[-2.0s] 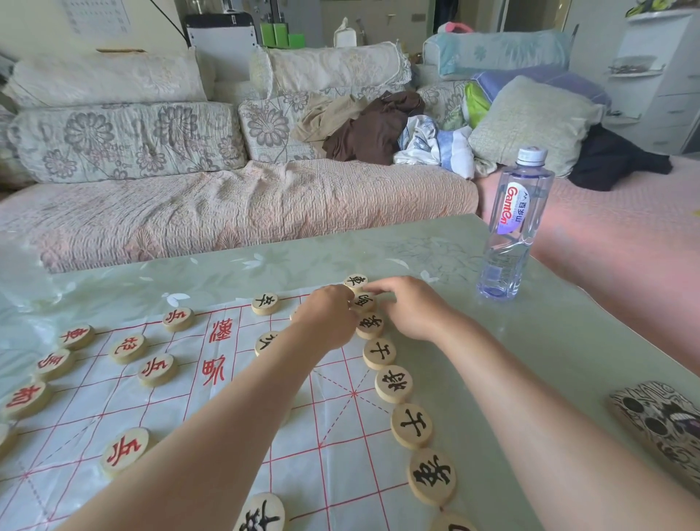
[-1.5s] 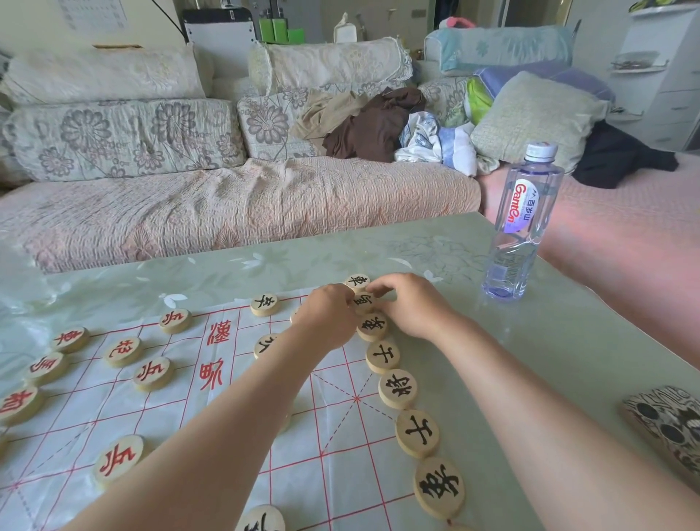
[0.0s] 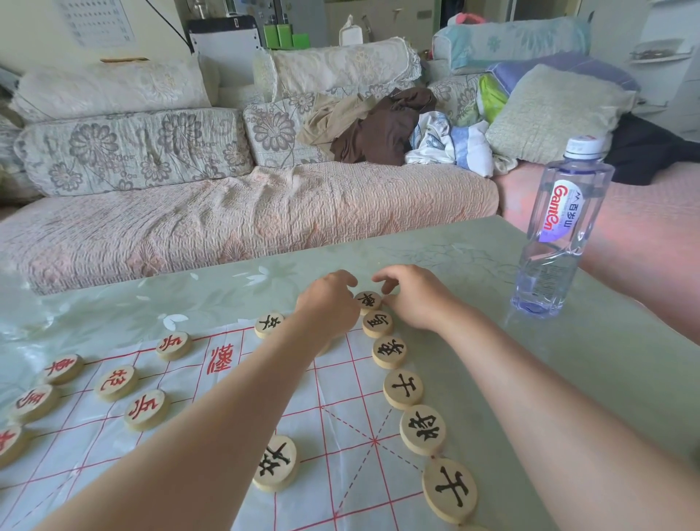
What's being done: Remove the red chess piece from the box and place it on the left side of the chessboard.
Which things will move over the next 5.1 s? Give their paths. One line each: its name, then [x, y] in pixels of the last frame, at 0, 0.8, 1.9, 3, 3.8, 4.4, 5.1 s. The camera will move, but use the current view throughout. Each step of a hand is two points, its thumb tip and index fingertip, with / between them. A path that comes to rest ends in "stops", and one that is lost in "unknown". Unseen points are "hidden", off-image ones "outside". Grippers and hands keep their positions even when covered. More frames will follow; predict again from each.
left hand: [343, 297]/[355, 279] [343, 295]/[355, 272] [299, 313]/[314, 297] [271, 399]/[267, 365] [278, 397]/[260, 353] [273, 395]/[260, 364] [259, 393]/[254, 357]
right hand: [390, 295]/[373, 276] [383, 298]/[373, 273] [326, 313]/[310, 298] [285, 373]/[255, 349] [280, 385]/[248, 352] [267, 400]/[258, 349] [291, 367]/[265, 345]

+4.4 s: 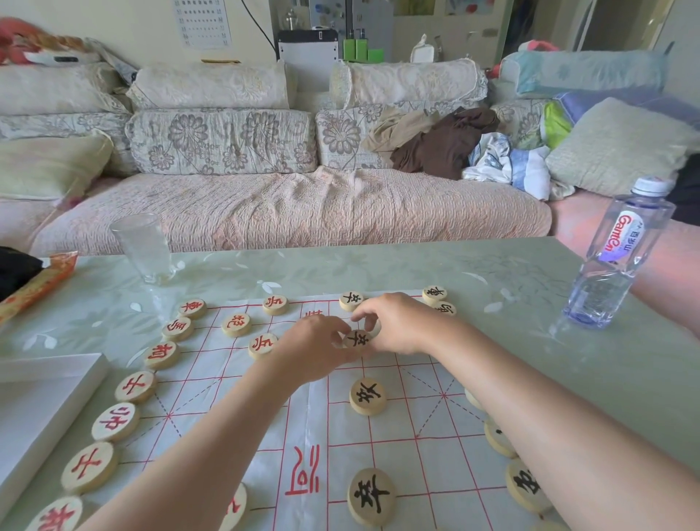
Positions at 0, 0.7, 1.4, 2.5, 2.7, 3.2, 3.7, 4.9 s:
left hand: [365, 349]/[350, 327] [352, 347]/[348, 320] [359, 348]/[355, 323] [342, 309]/[345, 282] [349, 314]/[347, 287] [358, 308]/[348, 281] [355, 308]/[348, 282] [343, 374]/[344, 350]
right hand: [358, 353]/[350, 315] [376, 332]/[355, 313] [360, 349]/[353, 316] [372, 299]/[360, 282] [369, 300]/[354, 279] [351, 304]/[354, 278] [350, 304]/[354, 276] [383, 374]/[352, 354]

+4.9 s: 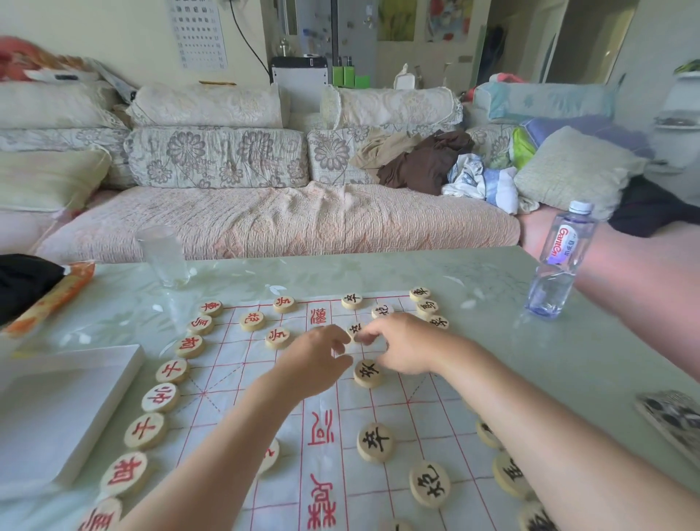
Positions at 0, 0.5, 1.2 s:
left hand: [349, 353]/[349, 336] [357, 388]/[354, 355] [365, 389]/[360, 360]
right hand: [381, 353]/[355, 339] [380, 377]/[358, 347] [368, 385]/[354, 350]

